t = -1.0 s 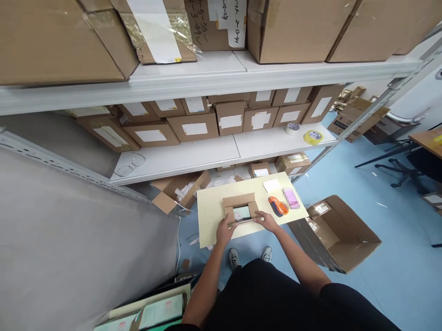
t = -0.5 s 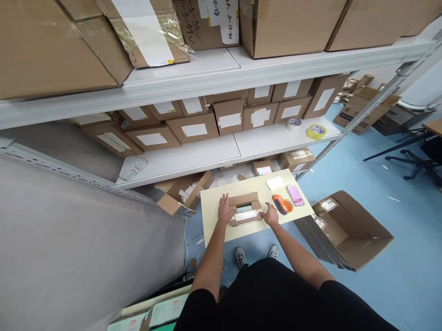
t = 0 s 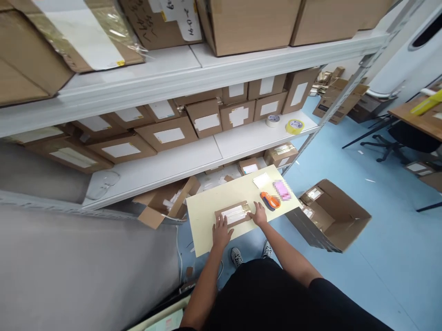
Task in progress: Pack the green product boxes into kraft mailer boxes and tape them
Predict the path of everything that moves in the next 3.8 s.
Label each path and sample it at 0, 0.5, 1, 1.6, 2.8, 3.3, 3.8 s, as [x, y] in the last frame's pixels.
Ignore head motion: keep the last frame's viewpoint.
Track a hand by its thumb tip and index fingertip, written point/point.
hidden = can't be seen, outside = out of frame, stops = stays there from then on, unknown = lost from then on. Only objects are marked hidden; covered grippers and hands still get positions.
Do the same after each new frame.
small kraft mailer box: [233, 215] [239, 208] stops
orange and blue tape dispenser: [270, 200] [266, 197] [268, 199] [256, 203] [254, 209] stops
left hand: [230, 229]/[225, 216] [238, 223]/[231, 208] [240, 230]/[232, 206] [240, 230]/[234, 207] [251, 206]/[252, 209] stops
right hand: [249, 213]/[253, 202] [266, 202]/[271, 192] [265, 207]/[265, 201] [256, 210]/[257, 205] [254, 217]/[253, 213] stops

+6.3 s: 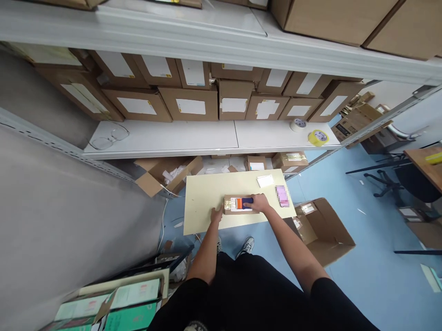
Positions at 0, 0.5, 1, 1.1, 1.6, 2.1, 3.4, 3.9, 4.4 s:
small kraft mailer box: [240, 204] [243, 204] [246, 204] [246, 204] [230, 203] [231, 207] [224, 207] [244, 205] [228, 202]
orange and blue tape dispenser: [245, 203] [264, 203] [282, 203] [278, 202] [236, 199] [235, 204] [224, 207] [272, 209] [245, 203]
left hand: [225, 203]/[221, 205] [234, 200]/[231, 201] unknown

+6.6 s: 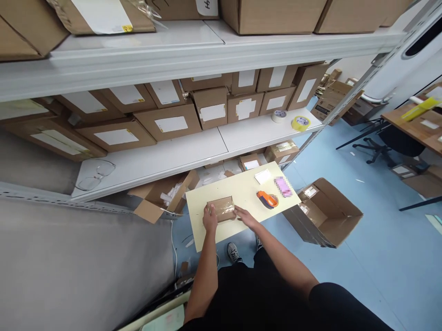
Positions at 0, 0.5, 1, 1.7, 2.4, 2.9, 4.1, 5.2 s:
small kraft mailer box: [221, 210] [241, 192] stops
white shipping label: hidden hidden hidden [263, 173] [270, 170] [278, 168] [249, 181] [269, 188]
left hand: [211, 205]/[208, 204] [232, 202]/[233, 200] [237, 192]/[235, 191] unknown

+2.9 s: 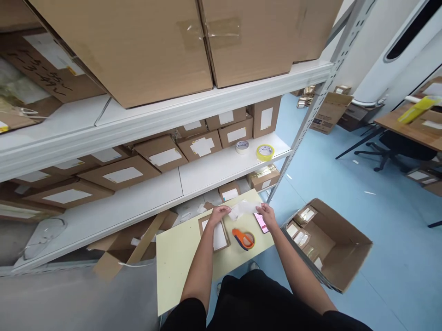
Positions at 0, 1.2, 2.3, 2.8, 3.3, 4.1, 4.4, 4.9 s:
white shipping label: [243, 210] [195, 239] [217, 248] [219, 247] [217, 244] [209, 236] [174, 241] [106, 295]
label backing paper: hidden hidden hidden hidden hidden hidden [208, 225] [136, 252]
left hand: [233, 210]/[232, 209] [200, 244]/[200, 238] [218, 249]/[219, 243] [222, 249]/[223, 243] [214, 244]/[219, 240] [195, 237]/[199, 236] [162, 250]/[170, 249] [93, 308]/[108, 299]
right hand: [256, 206]/[258, 208] [213, 247]/[214, 248] [218, 250]/[219, 250] [222, 246]/[223, 247] [222, 247]/[223, 247] [225, 232]/[230, 234] [209, 232]/[215, 225] [138, 251]/[144, 247]

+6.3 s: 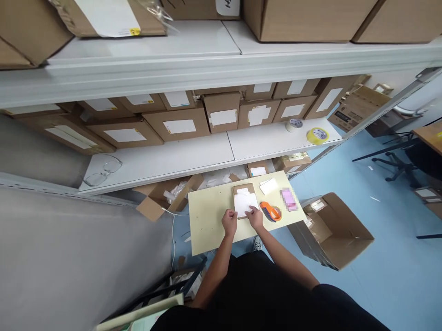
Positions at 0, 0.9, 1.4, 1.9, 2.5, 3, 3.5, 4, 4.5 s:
small kraft mailer box: [245, 200] [245, 200] [245, 200] [227, 204] [261, 196] [343, 222] [349, 211] [359, 206] hidden
left hand: [236, 212]/[235, 214] [239, 213]/[236, 213] [243, 210]/[240, 200] [230, 217]/[226, 207] [257, 212]/[253, 197] [337, 225]/[331, 212] [356, 200]/[344, 188] [334, 192]/[326, 183] [280, 192]/[276, 182]
right hand: [245, 210]/[247, 210] [250, 212]/[252, 209] [259, 217]/[259, 208] [236, 214]/[236, 210] [266, 215]/[267, 208] [342, 236]/[339, 232] [359, 222]/[358, 219] [350, 204]/[349, 198] [291, 196]/[289, 187]

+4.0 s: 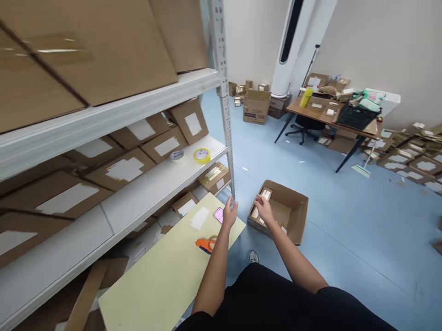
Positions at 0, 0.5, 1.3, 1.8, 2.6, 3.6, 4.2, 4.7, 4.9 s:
orange and blue tape dispenser: [207, 245] [207, 245] [209, 247] [217, 248] [136, 320] [144, 251] [150, 199] [156, 196] [156, 196]
left hand: [237, 202]/[232, 195] [173, 247]/[171, 235] [183, 293]/[180, 283] [198, 296]/[199, 288] outside/[114, 324] [105, 295]/[66, 288] [94, 316]/[68, 308] outside outside
right hand: [255, 202]/[255, 195] [191, 239]/[192, 228] [211, 253]/[210, 249] [217, 257]/[218, 250] outside/[147, 303] [150, 257]/[148, 248] [157, 200]/[151, 193] [119, 280]/[107, 272] outside

